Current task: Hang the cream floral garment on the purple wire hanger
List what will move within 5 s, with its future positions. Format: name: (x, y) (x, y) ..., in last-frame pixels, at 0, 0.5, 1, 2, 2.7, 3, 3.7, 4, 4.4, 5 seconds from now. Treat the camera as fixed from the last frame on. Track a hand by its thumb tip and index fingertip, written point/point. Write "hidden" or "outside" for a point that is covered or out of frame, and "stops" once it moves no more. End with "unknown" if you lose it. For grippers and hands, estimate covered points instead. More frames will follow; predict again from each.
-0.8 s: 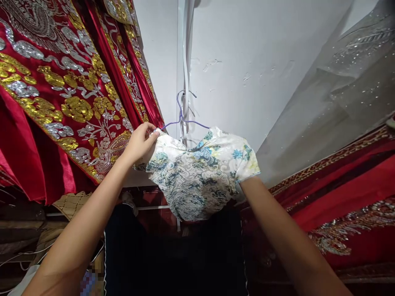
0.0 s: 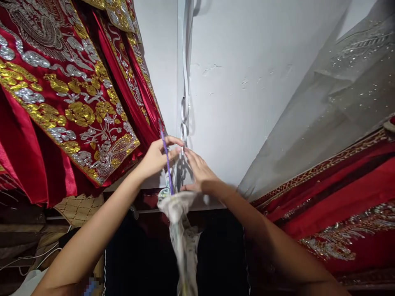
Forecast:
cream floral garment: (180, 220) (177, 176) (189, 185) (188, 176) (186, 186) (183, 184) (198, 174) (199, 192) (194, 203) (182, 189)
purple wire hanger: (168, 163) (210, 125) (190, 134) stops
left hand: (185, 150)/(184, 148) (141, 152)/(156, 147) (163, 197)/(160, 192) (187, 206)/(189, 204) (186, 156)/(187, 145) (193, 147)/(195, 148) (165, 181)/(165, 183) (178, 180)/(181, 181) (185, 191)/(187, 195) (153, 166)/(149, 171)
right hand: (182, 187)/(181, 153) (207, 155)/(226, 122) (208, 172)/(210, 159) (190, 198)/(188, 205) (191, 149)/(188, 156) (195, 148)/(191, 154) (203, 188)/(201, 195) (201, 189)/(200, 194) (196, 180)/(194, 175) (216, 162)/(211, 161)

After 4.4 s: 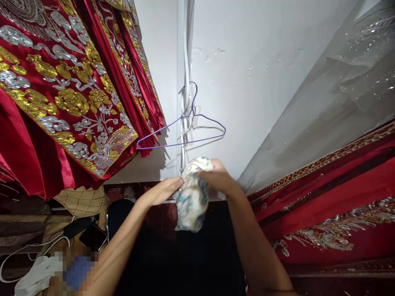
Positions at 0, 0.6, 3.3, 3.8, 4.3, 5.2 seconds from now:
cream floral garment: (193, 196) (182, 182) (127, 211) (180, 175) (169, 170) (179, 166)
purple wire hanger: (186, 128) (186, 128) (147, 143) (183, 124) (180, 123) (180, 123)
left hand: (185, 184)/(187, 188) (152, 159)/(148, 164) (171, 135)/(172, 126) (160, 183)/(160, 176) (165, 194)/(160, 183) (178, 187)/(179, 191)
right hand: (196, 173)/(194, 168) (216, 155)/(212, 154) (174, 165)/(177, 134) (208, 144)/(214, 119) (179, 192)/(179, 201) (187, 119)/(187, 130)

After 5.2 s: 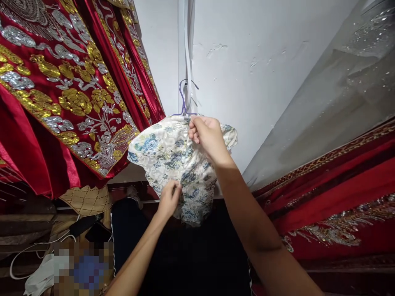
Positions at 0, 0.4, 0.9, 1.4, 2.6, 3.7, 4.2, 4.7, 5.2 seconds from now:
cream floral garment: (182, 164) (184, 172) (184, 168) (200, 184) (176, 184) (194, 171) (192, 195) (192, 220) (190, 168)
purple wire hanger: (184, 117) (184, 117) (184, 117) (184, 117) (192, 130) (184, 120) (159, 137) (186, 157) (213, 112)
left hand: (181, 186)/(182, 189) (185, 132)/(186, 131) (137, 169)/(140, 163) (186, 182)/(190, 182) (155, 142)/(161, 132) (155, 130)/(156, 124) (170, 131)/(167, 134) (212, 153)/(205, 142) (153, 163)/(163, 160)
right hand: (190, 117)/(190, 128) (188, 134)/(187, 144) (191, 181)/(191, 193) (204, 184)/(187, 187) (210, 160)/(199, 150) (257, 132)/(227, 137) (204, 159)/(191, 158) (185, 181)/(190, 142) (207, 135)/(226, 100)

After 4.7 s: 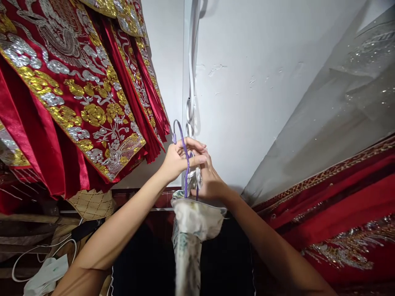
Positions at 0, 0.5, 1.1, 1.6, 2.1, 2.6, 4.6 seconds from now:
cream floral garment: (191, 226) (192, 175) (183, 179) (182, 178) (187, 170) (187, 170) (195, 175)
purple wire hanger: (186, 164) (213, 123) (192, 135) stops
left hand: (211, 162)/(205, 152) (156, 169)/(166, 167) (167, 198)/(165, 190) (189, 215)/(189, 202) (183, 204)/(184, 199) (186, 205)/(187, 199) (145, 168)/(159, 170)
right hand: (186, 188)/(191, 151) (208, 145)/(226, 113) (191, 193)/(189, 205) (188, 208)/(186, 218) (186, 174)/(191, 180) (187, 178)/(188, 185) (201, 196)/(201, 207)

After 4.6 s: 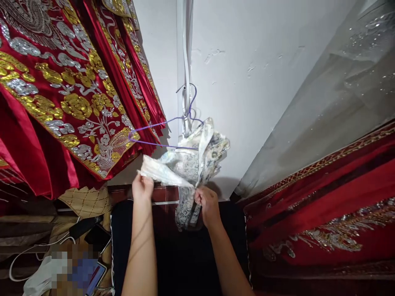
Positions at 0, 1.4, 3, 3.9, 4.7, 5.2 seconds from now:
cream floral garment: (193, 169) (178, 188) hidden (175, 166) (174, 170) (182, 169)
purple wire hanger: (176, 132) (176, 132) (184, 118) (191, 107) (186, 127) (186, 127)
left hand: (141, 163)/(155, 165) (146, 177)/(140, 186) (165, 132)/(166, 125) (113, 130)/(134, 125) (168, 192)/(171, 192) (186, 205)/(187, 199)
right hand: (198, 190)/(199, 201) (210, 159)/(202, 157) unknown

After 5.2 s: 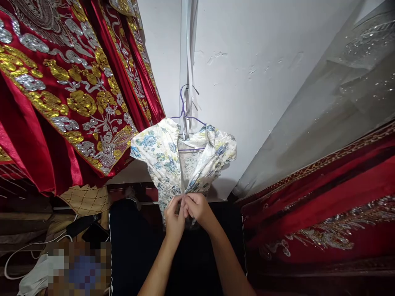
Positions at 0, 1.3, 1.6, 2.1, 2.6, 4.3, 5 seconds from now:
cream floral garment: (182, 169) (178, 164) (188, 178) (190, 211) (176, 185) (193, 173) (192, 204)
purple wire hanger: (186, 128) (186, 128) (186, 128) (186, 128) (186, 128) (182, 123) (165, 142)
left hand: (186, 203)/(187, 197) (120, 149)/(123, 150) (154, 176)/(156, 178) (186, 187)/(191, 189) (146, 174)/(145, 179) (178, 127)/(172, 114) (173, 138)/(171, 143)
right hand: (181, 196)/(184, 207) (187, 183)/(187, 194) (197, 186)/(199, 199) (189, 197)/(188, 190) (203, 152)/(197, 150) (214, 141)/(217, 140) (182, 155)/(180, 143)

